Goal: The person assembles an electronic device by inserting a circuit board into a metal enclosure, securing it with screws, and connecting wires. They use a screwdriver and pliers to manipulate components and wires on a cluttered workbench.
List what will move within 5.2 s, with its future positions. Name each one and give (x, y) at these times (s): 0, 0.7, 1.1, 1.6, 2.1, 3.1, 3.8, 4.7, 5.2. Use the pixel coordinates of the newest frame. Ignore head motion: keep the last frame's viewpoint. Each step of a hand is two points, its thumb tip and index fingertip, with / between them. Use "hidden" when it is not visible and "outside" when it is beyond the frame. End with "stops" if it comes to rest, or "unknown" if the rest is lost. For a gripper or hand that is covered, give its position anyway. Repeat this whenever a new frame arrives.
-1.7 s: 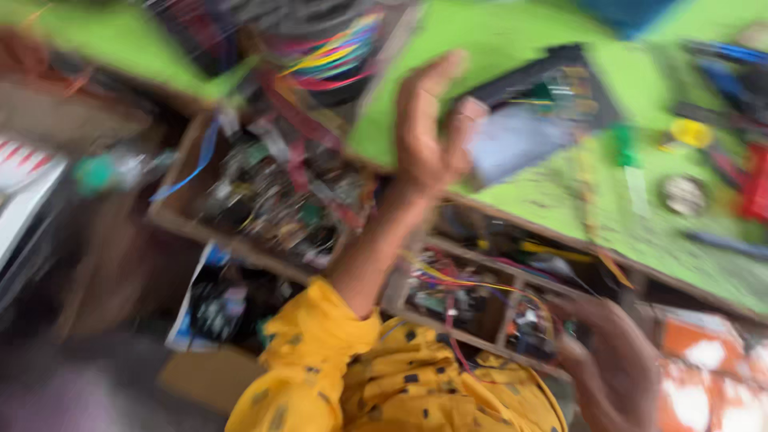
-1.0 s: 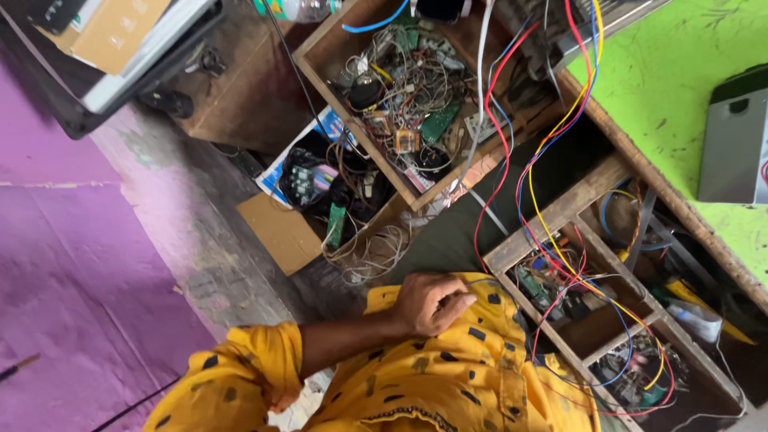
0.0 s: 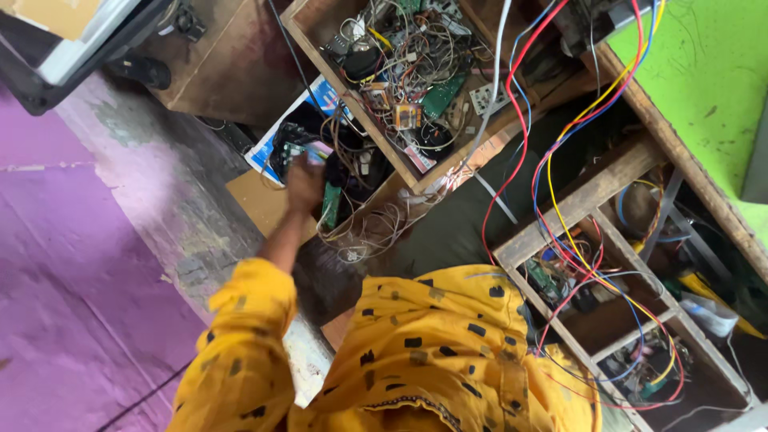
small green circuit board with heatsink: hidden (282, 146) (475, 254) (562, 336) (551, 335) (521, 348) (549, 313) (518, 288) (552, 318)
small green circuit board with heatsink: hidden hidden (479, 295) (570, 365) (566, 358) (543, 366) outside (722, 425) (672, 382)
left hand: (332, 144)/(312, 131) (302, 133)/(262, 114) (485, 269)/(479, 237) (556, 327)/(554, 340) (584, 375)/(582, 331) (551, 371)/(554, 344) (565, 341)/(578, 312) (512, 259)/(552, 260) (546, 349)/(572, 283)
right hand: (654, 365)/(700, 327) (583, 342)/(631, 305) (485, 319)/(498, 275) (602, 387)/(585, 350) (568, 375)/(576, 339) (530, 375)/(547, 348) outside/(759, 425) outside (704, 417)/(725, 406)

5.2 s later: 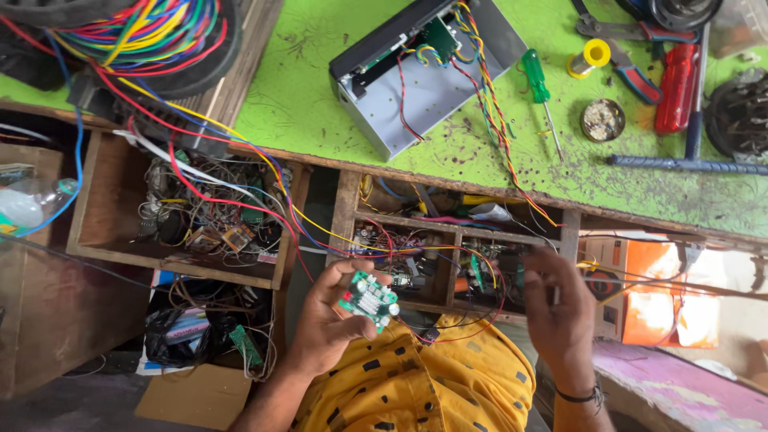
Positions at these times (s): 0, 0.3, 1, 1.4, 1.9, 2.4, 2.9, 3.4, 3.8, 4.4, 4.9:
small green circuit board with heatsink: (368, 301) (407, 300) (471, 133) (504, 113) (467, 120) (461, 121) (491, 175) (401, 281) (476, 166) (513, 113) (500, 132)
small green circuit board with heatsink: (505, 267) (472, 267) stops
blue-handled cutting pliers: (624, 31) (624, 31) (624, 31) (624, 31) (624, 31) (624, 31) (624, 31) (624, 31) outside (607, 52) (579, 172)
left hand: (371, 328)/(371, 265) (416, 336)/(400, 272) (416, 164)/(397, 103) (411, 132)/(415, 126) (428, 132)/(424, 128) (441, 113)/(440, 86) (467, 211)/(416, 117) (408, 281)/(399, 245) (500, 201)/(487, 135) (505, 142)/(542, 81) (518, 173)/(536, 111)
right hand: (531, 274)/(532, 256) (422, 341)/(430, 273) (468, 154)/(490, 101) (495, 141)/(520, 80) (470, 145)/(484, 86) (467, 151)/(478, 93) (468, 212)/(523, 166) outside outside (650, 307)/(658, 296) (581, 206)/(615, 157)

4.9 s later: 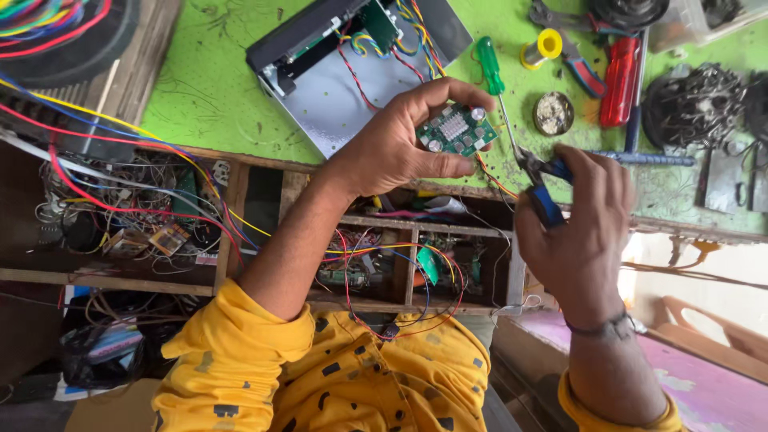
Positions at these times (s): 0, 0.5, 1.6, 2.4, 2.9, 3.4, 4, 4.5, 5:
small green circuit board with heatsink: (456, 131) (457, 120) (456, 120) (452, 106) (450, 103) (450, 103) (448, 99) (448, 93) (453, 101)
blue-handled cutting pliers: (541, 186) (510, 171) (503, 165) (509, 159) (501, 149) (494, 146) (493, 139) (503, 143) (490, 155)
left hand: (475, 175)/(492, 110) (475, 161)/(490, 100) (474, 159)/(491, 99) (473, 146)/(483, 77) (474, 144)/(480, 72) (473, 142)/(480, 73) (473, 137)/(475, 70) (464, 133)/(475, 54) (455, 137)/(483, 66)
right hand: (533, 204)/(566, 157) (502, 185)/(522, 133) (499, 180)/(509, 126) (501, 174)/(528, 115) (495, 167)/(521, 107) (491, 160)/(514, 108) (492, 156)/(519, 101) (493, 153)/(518, 103) (478, 169)/(495, 118)

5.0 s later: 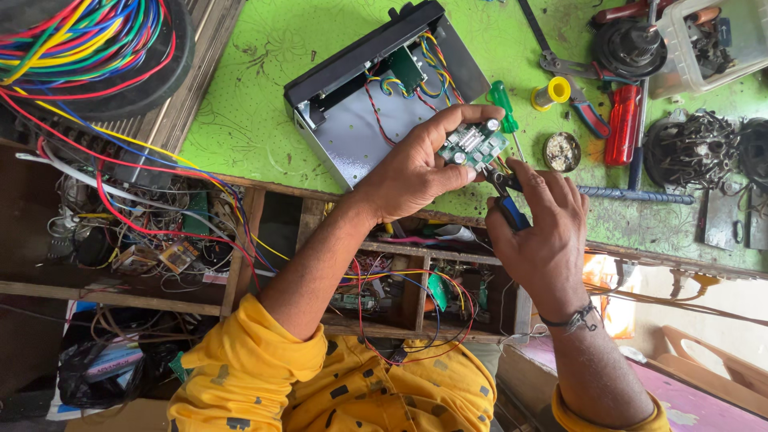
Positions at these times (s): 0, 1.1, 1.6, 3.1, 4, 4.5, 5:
small green circuit board with heatsink: (473, 144) (472, 140) (470, 139) (469, 137) (503, 145) stops
blue-handled cutting pliers: (506, 196) (522, 195) (502, 189) (498, 186) (556, 146) (568, 156) (556, 160)
left hand: (473, 178)/(502, 115) (475, 175)/(494, 110) (476, 173)/(492, 103) (475, 174)/(491, 101) (489, 175)/(507, 113) (483, 162)/(499, 112) (484, 173)/(509, 117)
right hand: (493, 207)/(511, 161) (500, 200)/(520, 171) (493, 202)/(519, 157) (489, 199)/(510, 170) (517, 158)/(529, 144) (534, 164)/(542, 144) (519, 169)/(535, 146)

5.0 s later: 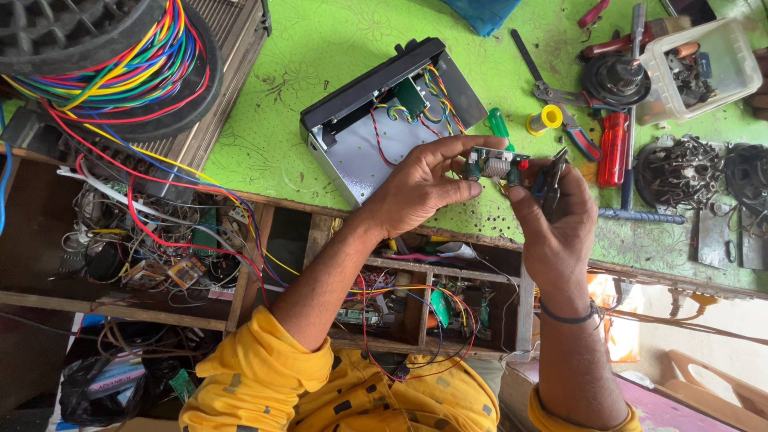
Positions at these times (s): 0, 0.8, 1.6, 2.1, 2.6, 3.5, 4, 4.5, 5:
small green circuit board with heatsink: (496, 167) (489, 172) (489, 181) (478, 156) (457, 159) (453, 164) stops
blue-handled cutting pliers: (550, 181) (543, 182) (535, 198) (537, 202) (479, 224) (471, 217) (477, 212) stops
left hand: (482, 193)/(505, 142) (485, 194)/(503, 145) (475, 208)/(509, 160) (480, 189)/(467, 110) (456, 150)/(461, 144) (461, 164)/(454, 157) (463, 161)/(462, 164) (466, 165)/(463, 169) (464, 163)/(462, 170)
right hand: (515, 189)/(529, 168) (514, 193)/(523, 171) (500, 201)/(531, 165) (510, 203)/(532, 173) (458, 233)/(483, 195) (457, 223)/(477, 181) (469, 230)/(473, 188) stops

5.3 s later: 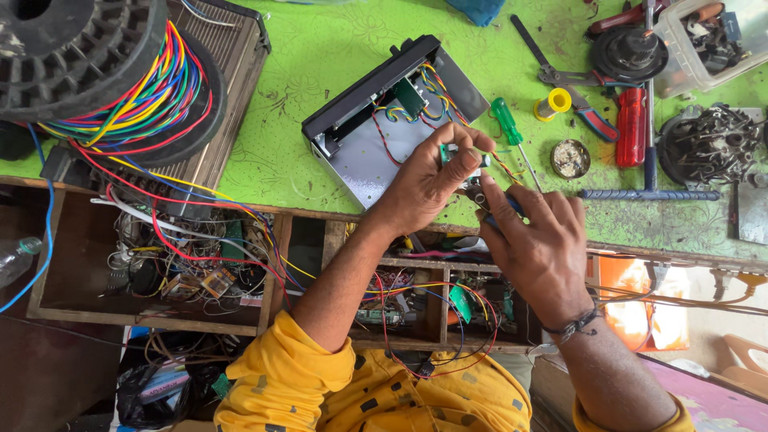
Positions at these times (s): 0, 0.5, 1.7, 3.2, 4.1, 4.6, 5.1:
small green circuit board with heatsink: (462, 157) (457, 154) (456, 154) (449, 160) (448, 161) (452, 165) (452, 169)
blue-handled cutting pliers: (487, 204) (475, 210) (472, 211) (471, 215) (467, 212) (468, 217) (469, 219)
left hand: (473, 154)/(468, 161) (465, 156)/(462, 152) (463, 167)/(460, 153) (417, 136)/(445, 139) (423, 149)/(444, 143) (421, 150)/(457, 136) (421, 149)/(471, 138)
right hand: (481, 222)/(483, 178) (453, 221)/(477, 175) (453, 218)/(478, 181) (450, 223)/(474, 187) (448, 222)/(468, 188) (450, 223)/(468, 192) (449, 231)/(467, 200)

